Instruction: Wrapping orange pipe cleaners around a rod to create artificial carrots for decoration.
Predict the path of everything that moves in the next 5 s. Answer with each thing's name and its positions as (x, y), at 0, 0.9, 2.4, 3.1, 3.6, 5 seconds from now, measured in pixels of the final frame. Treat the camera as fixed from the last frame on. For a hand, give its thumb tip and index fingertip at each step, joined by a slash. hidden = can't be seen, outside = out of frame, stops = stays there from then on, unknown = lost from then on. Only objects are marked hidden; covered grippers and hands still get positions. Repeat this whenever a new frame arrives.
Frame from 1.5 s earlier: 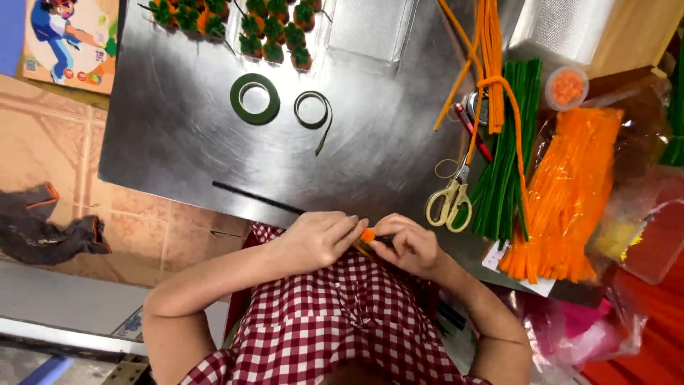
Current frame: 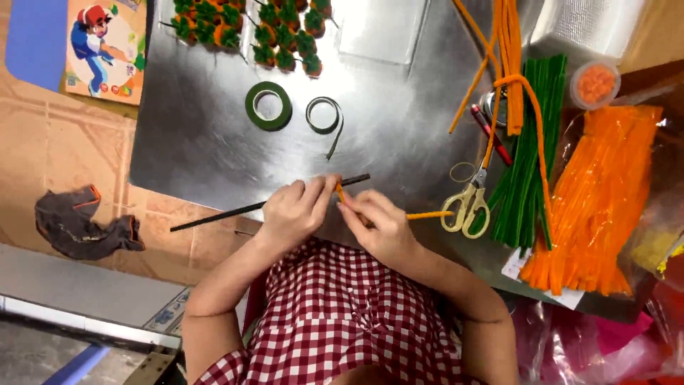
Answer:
thin black rod: (267, 204) (280, 225) (306, 202) (318, 223) (310, 214) (305, 219)
coiled orange pipe cleaner: (341, 191) (343, 201) (358, 182) (376, 217) (378, 199) (365, 238)
left hand: (322, 183)/(332, 175) (330, 203)/(355, 189) (344, 198)/(363, 176) (349, 225)/(383, 211) (359, 216)/(376, 194) (323, 240)/(370, 227)
right hand: (342, 207)/(342, 203) (356, 210)/(351, 206) (360, 187)/(363, 185) (400, 217)/(389, 210) (375, 213)/(377, 208) (375, 234)/(375, 232)

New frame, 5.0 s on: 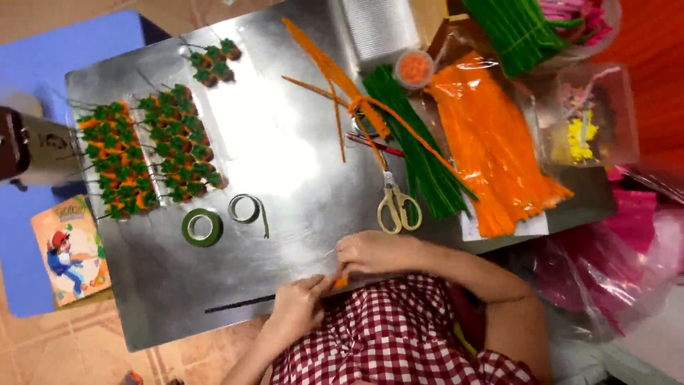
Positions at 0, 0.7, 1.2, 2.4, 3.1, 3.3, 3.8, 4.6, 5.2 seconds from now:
thin black rod: (283, 296) (282, 295) (277, 299) (270, 301) (274, 296) (281, 291) (317, 287) (301, 288) (301, 286)
coiled orange pipe cleaner: (340, 282) (310, 264) hidden (304, 267) (316, 257) (314, 257) (343, 279) (345, 275) (342, 272)
left hand: (311, 304)/(340, 270) (295, 286)/(313, 251) (297, 281)/(322, 258) (298, 269)/(313, 250) (301, 285)/(310, 258) (303, 274)/(308, 252) (327, 292)/(324, 280) (321, 288)/(321, 281) (323, 285)/(320, 276)
right hand: (343, 274)/(343, 273) (315, 262)/(314, 260) (350, 259)/(343, 265) (321, 264)/(321, 260) (320, 247)/(316, 250) (326, 252)/(324, 249) (365, 273)/(362, 266) (361, 277)/(359, 275) (356, 272)/(367, 271)

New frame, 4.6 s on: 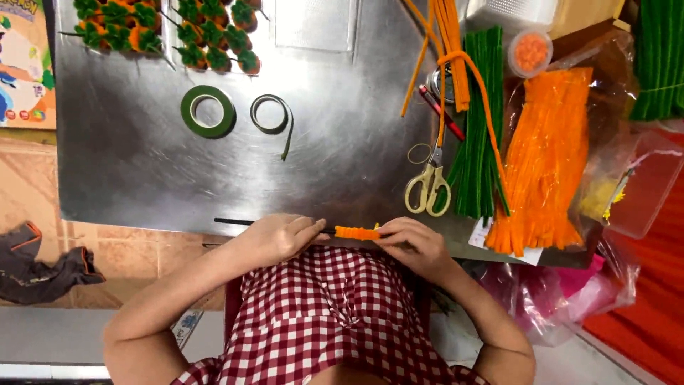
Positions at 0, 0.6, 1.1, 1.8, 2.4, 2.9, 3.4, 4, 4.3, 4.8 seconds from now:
thin black rod: (305, 228) (312, 228) (311, 227) (308, 232) (312, 224) (294, 236) (300, 231) (299, 232) (285, 232) (284, 230)
coiled orange pipe cleaner: (357, 233) (364, 232) (363, 236) (358, 249) (357, 241) (353, 240) (348, 237) (350, 235) (350, 237) (346, 232)
left hand: (324, 234)/(324, 227) (336, 236)/(333, 225) (325, 234)/(320, 236) (321, 246)/(322, 246) (335, 236)/(329, 232) (331, 243)/(341, 234) (334, 240)/(331, 231) (333, 241)/(336, 229) (331, 241)/(341, 229) (327, 236)/(341, 223)
right hand: (376, 243)/(376, 241) (381, 240)/(394, 243) (389, 246)/(388, 241) (377, 261)/(372, 254) (375, 253)/(375, 248) (366, 245)/(368, 243) (365, 245)/(366, 245) (363, 240)/(373, 240) (356, 245)/(375, 248) (350, 239)/(380, 250)

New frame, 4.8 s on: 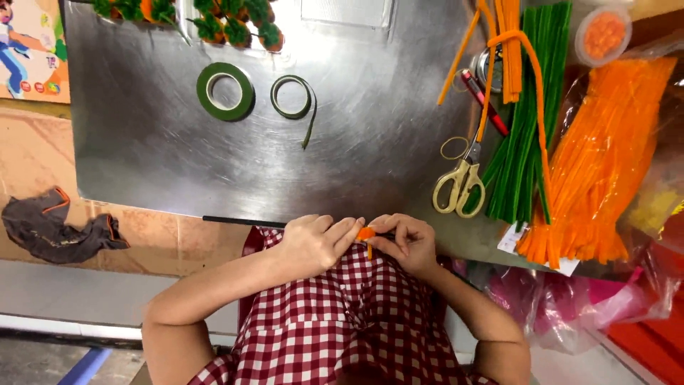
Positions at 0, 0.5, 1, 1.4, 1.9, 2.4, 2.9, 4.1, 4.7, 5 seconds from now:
thin black rod: (299, 227) (303, 216) (296, 207) (300, 227) (286, 234) (291, 225) (289, 246) (348, 154) (333, 164) (333, 164)
coiled orange pipe cleaner: (364, 233) (352, 220) (363, 203) (370, 249) (341, 225) (359, 220) (355, 249) (378, 148) hidden hidden
loose thin orange pipe cleaners: (472, 24) (472, 24) (472, 24) (472, 24) (472, 24) (472, 24) (472, 24) (472, 24) (494, 14) outside
left hand: (345, 236)/(359, 223) (343, 233)/(371, 216) (338, 214)/(361, 190) (342, 252)/(362, 239) (332, 232)/(354, 221) (338, 235)/(355, 213) (349, 250)/(364, 244) (431, 153)/(443, 139) (477, 65)/(460, 56) (485, 18)/(458, 16)
right hand: (368, 241)/(399, 254) (364, 228)/(389, 194) (370, 215)/(370, 207) (379, 226)/(379, 232) (359, 218)/(353, 220) (368, 229)/(368, 229) (370, 251)/(370, 246) (505, 206)/(514, 205) (519, 182)/(523, 173) (505, 72)/(518, 57)

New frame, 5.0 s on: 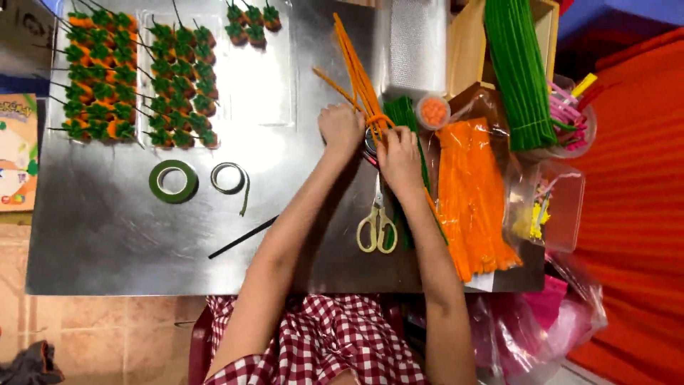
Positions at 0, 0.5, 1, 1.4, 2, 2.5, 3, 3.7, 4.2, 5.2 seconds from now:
bundle of orange pipe cleaners: (360, 80) (371, 80) (376, 92) (373, 86) (357, 133) (355, 143) (356, 139) (304, 94) (390, 127) (344, 171)
small bunch of orange pipe cleaners: hidden hidden hidden hidden hidden (342, 147) (323, 151) (244, 179) (315, 167) (327, 175)
loose thin orange pipe cleaners: (348, 98) (351, 92) (353, 93) (341, 98) (294, 114) stops
long bent orange pipe cleaner: (427, 196) (427, 190) (389, 118) (423, 183) (408, 168) stops
left hand: (364, 112)/(345, 113) (373, 106)/(350, 104) (377, 111)/(351, 100) (343, 112)/(336, 94) (366, 123)/(360, 130) (356, 148)/(357, 146) (325, 146)/(333, 144) (246, 178)/(249, 160) (320, 181)/(326, 159) (353, 213)/(349, 213)
right hand: (380, 142)/(384, 132) (383, 139)/(386, 125) (379, 138)/(387, 127) (376, 138)/(385, 130) (354, 175)/(360, 172) (360, 175)/(354, 184) (372, 175)/(360, 179) (319, 130)/(310, 136) (377, 202)/(380, 177) (362, 239)/(345, 247)

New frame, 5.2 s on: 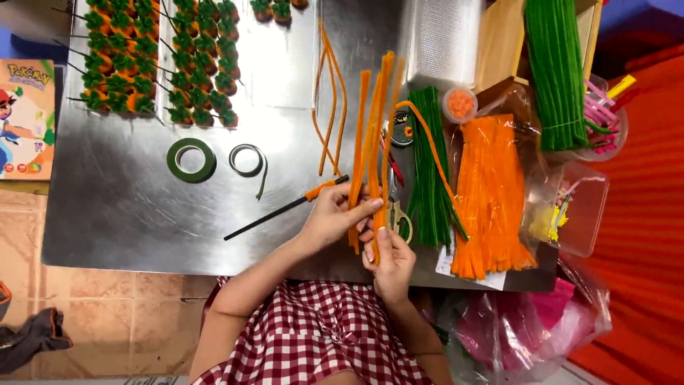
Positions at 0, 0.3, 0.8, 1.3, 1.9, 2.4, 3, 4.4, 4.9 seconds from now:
bundle of orange pipe cleaners: (378, 160) (383, 167) (385, 164) (378, 137) (390, 87) (395, 97) stops
small bunch of orange pipe cleaners: (357, 163) (364, 167) (348, 164) (360, 150) (362, 82) (361, 89) (370, 96) stops
left hand: (382, 202)/(377, 202) (381, 204)/(378, 203) (368, 192)/(385, 198) (385, 183)/(372, 167) (373, 90)/(357, 73) (383, 96)/(372, 70) (297, 202)/(294, 191) (418, 210)/(445, 204) (432, 204)/(452, 199)
right hand: (384, 229)/(366, 235) (380, 230)/(362, 238) (380, 233)/(362, 243) (379, 213)/(370, 220) (390, 135)/(397, 124) (400, 154)/(411, 142) (387, 227)/(385, 220) (434, 277)/(435, 276) unknown

